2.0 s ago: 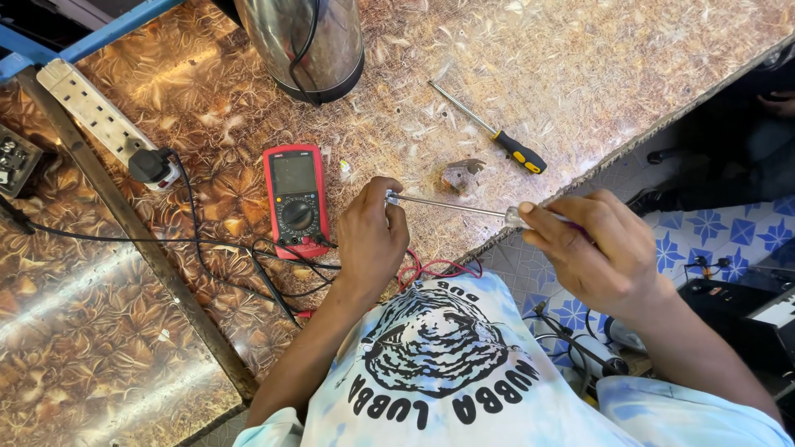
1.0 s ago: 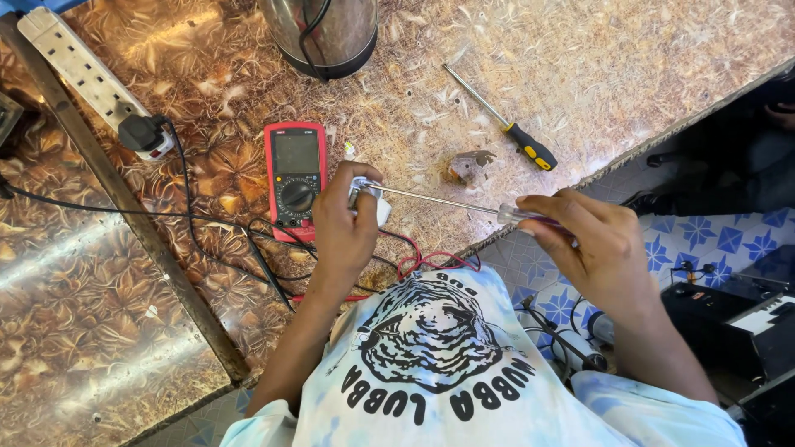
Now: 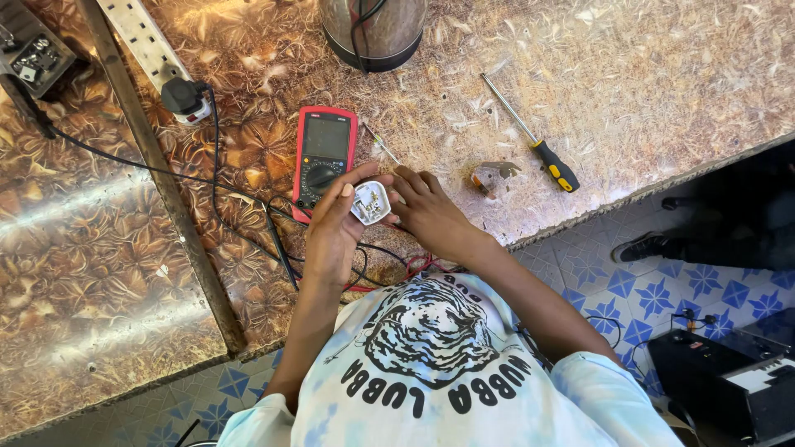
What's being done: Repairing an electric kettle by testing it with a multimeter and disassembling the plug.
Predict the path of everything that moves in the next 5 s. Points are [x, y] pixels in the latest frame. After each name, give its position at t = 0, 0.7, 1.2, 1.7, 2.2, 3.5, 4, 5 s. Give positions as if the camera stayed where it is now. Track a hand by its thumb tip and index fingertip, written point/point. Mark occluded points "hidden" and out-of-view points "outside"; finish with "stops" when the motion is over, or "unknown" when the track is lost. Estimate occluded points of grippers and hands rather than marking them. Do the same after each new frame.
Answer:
white three-pin plug base: [369, 202] [360, 193] [357, 195] [375, 197] [386, 196] [395, 200] [386, 211] [400, 230]
white plug cover: [398, 205] [397, 208] [407, 191] [387, 200] [396, 203] [400, 193] [395, 209] [410, 231]
left hand: [350, 189]/[375, 164] [340, 188]/[355, 157] [324, 190]/[349, 157] [348, 209]/[383, 159] [393, 214]/[391, 161] [376, 194]/[395, 161] [363, 205]/[397, 167] [376, 212]/[419, 191]
right hand: [398, 219]/[390, 204] [405, 222]/[395, 197] [403, 203]/[407, 164] [383, 216]/[393, 174] [395, 216]/[404, 179] [404, 214]/[404, 188] [403, 237]/[396, 207] [411, 255]/[414, 219]

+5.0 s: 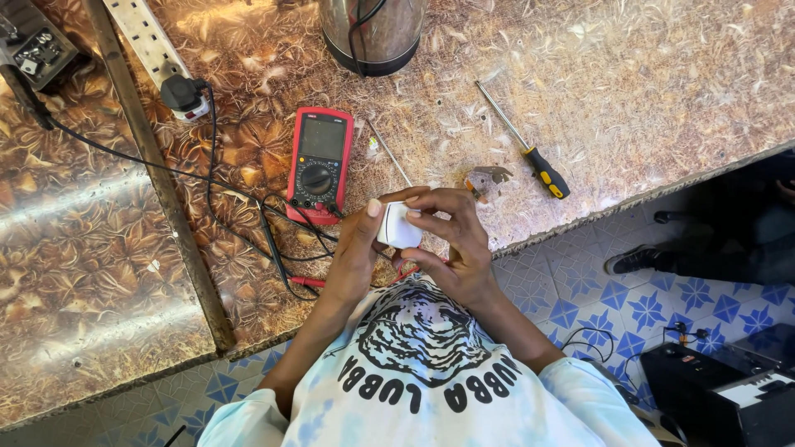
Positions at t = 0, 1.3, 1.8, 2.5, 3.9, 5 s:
white three-pin plug base: [394, 227] [392, 217] [417, 209] [423, 216] [420, 208] [431, 214]
white plug cover: [402, 225] [397, 215] [421, 204] hidden hidden hidden
left hand: [370, 209]/[414, 191] [367, 196]/[413, 204] [403, 197]/[409, 179] [411, 188]/[440, 201] [425, 178]/[430, 204] [430, 182]/[441, 202]
right hand: [403, 251]/[407, 216] [394, 240]/[395, 205] [426, 226]/[428, 192] [448, 226]/[437, 212] [471, 231]/[474, 228] [467, 231]/[476, 233]

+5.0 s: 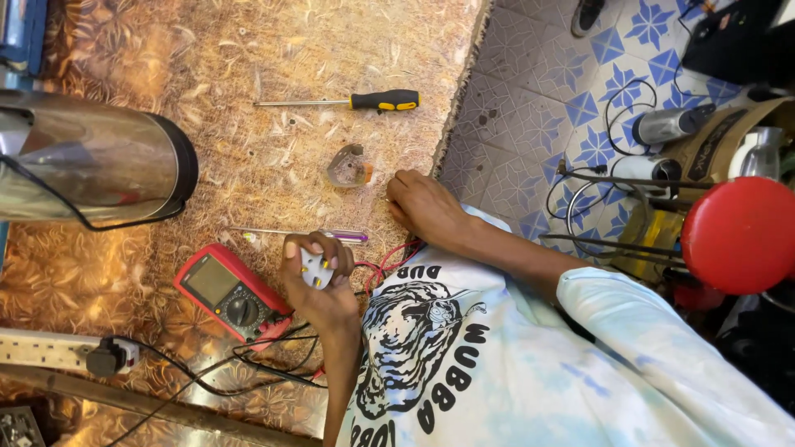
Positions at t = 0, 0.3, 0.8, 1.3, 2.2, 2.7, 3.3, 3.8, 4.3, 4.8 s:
black and yellow screwdriver: [343, 102] [343, 102] [343, 102] [343, 102] [343, 102] [328, 132] [353, 246] [349, 263] [368, 232] [381, 229]
white three-pin plug base: [317, 268] [316, 261] [339, 261] [342, 260] [281, 289] [287, 287] [283, 293] [297, 278] [309, 267] [305, 271]
left hand: [288, 250]/[314, 251] [274, 248]/[322, 241] [305, 245]/[348, 215] [308, 244]/[349, 216] [253, 276]/[275, 270] [258, 269]/[280, 269] [251, 270]/[279, 277] [273, 253]/[298, 263] [288, 243]/[313, 253] [284, 243]/[303, 256]
right hand: [388, 207]/[396, 200] [364, 232]/[368, 226] [340, 256]/[344, 251] [334, 257]/[344, 245] [341, 197]/[348, 181] [387, 121]/[394, 97] [421, 213]/[442, 184] [431, 246]/[420, 227] [435, 212]/[416, 185] [441, 223]/[407, 177]

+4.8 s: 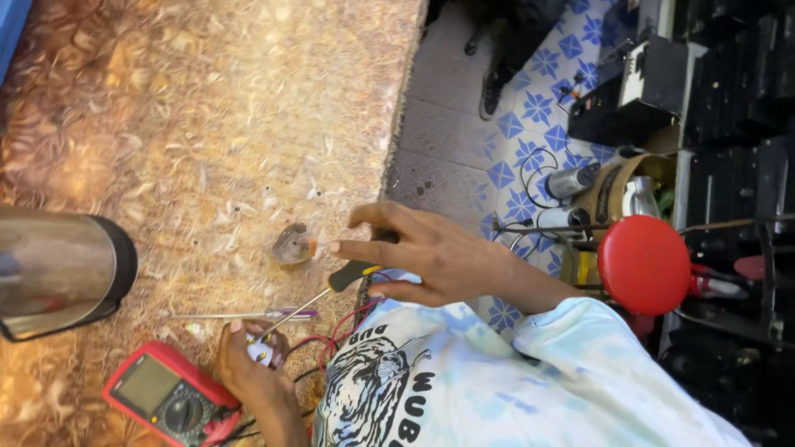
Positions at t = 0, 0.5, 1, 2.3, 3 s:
black and yellow screwdriver: [327, 291] [334, 289] [336, 287] [325, 155] [302, 181]
white three-pin plug base: [260, 351] [247, 350] [233, 355] [239, 360] [264, 353]
white plug cover: hidden hidden hidden [234, 362] [265, 350]
left hand: [236, 325]/[256, 336] [226, 321]/[245, 336] [213, 325]/[232, 339] [247, 337]/[237, 343] [272, 326]/[245, 331]
right hand: [377, 279]/[344, 244] [383, 276]/[350, 265] [373, 270]/[356, 252] [364, 166]/[358, 155] [421, 151]/[416, 152]

